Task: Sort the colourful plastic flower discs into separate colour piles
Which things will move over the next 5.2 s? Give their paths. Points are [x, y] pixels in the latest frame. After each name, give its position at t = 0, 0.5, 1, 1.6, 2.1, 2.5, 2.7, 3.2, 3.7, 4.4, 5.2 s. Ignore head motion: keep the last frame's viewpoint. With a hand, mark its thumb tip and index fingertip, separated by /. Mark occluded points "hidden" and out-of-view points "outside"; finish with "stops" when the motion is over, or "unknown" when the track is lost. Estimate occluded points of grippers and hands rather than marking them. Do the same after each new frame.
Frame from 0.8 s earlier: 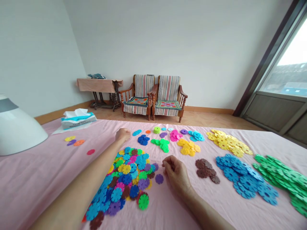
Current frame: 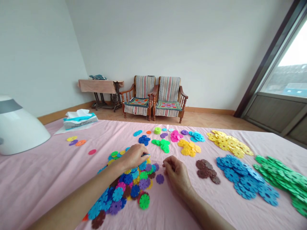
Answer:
light blue flower disc: [144, 155] [138, 136] [136, 135] [136, 135] [136, 135] [136, 135] [136, 135] [136, 135] hidden hidden hidden
light blue flower disc: hidden hidden hidden hidden hidden hidden hidden [139, 156] [134, 134] stops
left hand: [148, 156]/[147, 160] [138, 136]/[138, 137] [133, 135]/[134, 133] [140, 163]/[141, 159] [137, 160]/[140, 161] [139, 164]/[140, 160] [137, 161]/[139, 159] [137, 156]/[142, 159] [133, 136]/[133, 135] [140, 150]/[141, 151] unknown
right hand: [165, 162]/[164, 166] [165, 163]/[164, 167] [164, 163]/[164, 167] [165, 163]/[164, 167] [163, 167]/[161, 167] [162, 171]/[157, 170] [163, 169]/[159, 169] [163, 170]/[159, 170] stops

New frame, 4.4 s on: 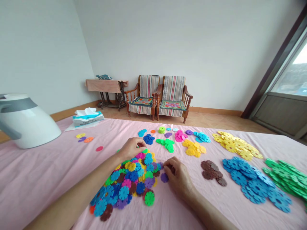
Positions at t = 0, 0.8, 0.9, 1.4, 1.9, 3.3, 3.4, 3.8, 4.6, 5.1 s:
light blue flower disc: hidden hidden hidden [133, 140] [131, 141] [138, 133] [138, 133] [138, 133] hidden hidden
light blue flower disc: hidden hidden hidden [148, 156] [148, 156] [148, 160] [148, 160] [136, 140] [136, 136] [136, 136]

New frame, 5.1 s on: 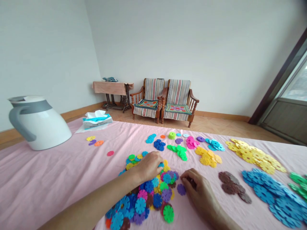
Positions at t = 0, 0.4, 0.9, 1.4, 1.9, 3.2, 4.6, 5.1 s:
light blue flower disc: [161, 165] [158, 155] [147, 139] [145, 139] [145, 139] [145, 139] hidden hidden
light blue flower disc: hidden hidden [145, 153] [145, 153] [145, 153] [143, 150] [146, 140] [146, 140]
left hand: [160, 167]/[160, 169] [156, 153]/[158, 155] [143, 138]/[144, 138] [168, 182]/[175, 179] [162, 165]/[164, 165] [145, 152]/[146, 154] [137, 150]/[140, 150] [131, 160]/[138, 158]

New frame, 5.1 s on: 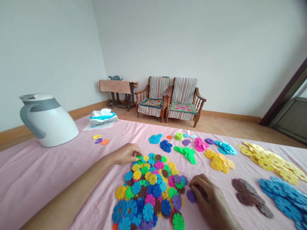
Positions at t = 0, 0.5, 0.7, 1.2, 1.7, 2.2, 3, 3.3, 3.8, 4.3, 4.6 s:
green flower disc: [139, 158] [140, 158] [141, 155] [164, 160] [176, 179] [193, 159] stops
brown flower disc: [165, 173] [165, 173] [165, 173] [165, 173] [165, 173] [165, 173] [167, 174] [171, 169] [230, 179] [239, 184] [239, 184]
left hand: [137, 160]/[144, 159] [140, 159]/[142, 161] [139, 155]/[142, 157] [163, 166]/[165, 167] [168, 169]/[167, 172] [146, 147]/[147, 151] [149, 151]/[149, 156] [151, 152]/[152, 154] [154, 154]/[155, 155] stops
right hand: [192, 185]/[190, 190] [193, 186]/[190, 190] [193, 186]/[190, 191] [192, 187]/[187, 187] [178, 179]/[178, 184] [197, 157]/[196, 156] [169, 178]/[166, 174] [174, 170]/[174, 170] [229, 174]/[231, 180] [237, 179]/[236, 182] [197, 186]/[189, 181]

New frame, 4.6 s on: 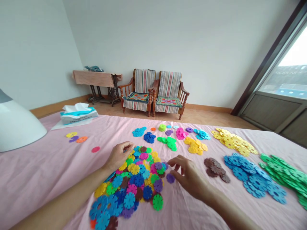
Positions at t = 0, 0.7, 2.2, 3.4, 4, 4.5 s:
purple flower disc: [169, 132] [169, 132] [168, 133] [182, 157] [181, 160] [179, 164]
left hand: [136, 146]/[137, 149] [128, 150]/[130, 153] [127, 163]/[130, 163] [127, 163]/[129, 163] [124, 161]/[126, 161] [125, 161]/[126, 161]
right hand: [174, 170]/[168, 167] [169, 176]/[165, 180] [167, 133]/[170, 131] [182, 158]/[182, 157] [180, 161]/[179, 160] [180, 164]/[177, 165]

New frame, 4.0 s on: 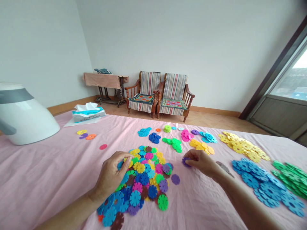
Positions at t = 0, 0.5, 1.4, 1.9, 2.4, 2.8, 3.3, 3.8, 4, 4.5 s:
purple flower disc: [166, 169] [166, 169] [166, 169] [177, 167] [187, 166] [189, 167] stops
purple flower disc: [176, 179] [176, 179] [176, 179] [176, 179] [176, 179] [176, 179] [176, 179] [177, 178] [189, 160] [189, 165]
left hand: [131, 159]/[133, 159] [131, 159]/[133, 159] [130, 158]/[132, 158] [128, 156]/[130, 155] [124, 151]/[126, 152] stops
right hand: [186, 162]/[184, 161] [185, 166]/[183, 166] [170, 172]/[164, 165] [170, 168]/[165, 172] [189, 162]/[191, 167] [191, 165]/[190, 166] [186, 167]/[184, 167] [181, 176]/[181, 175] [190, 159]/[191, 161] [189, 159]/[188, 161]

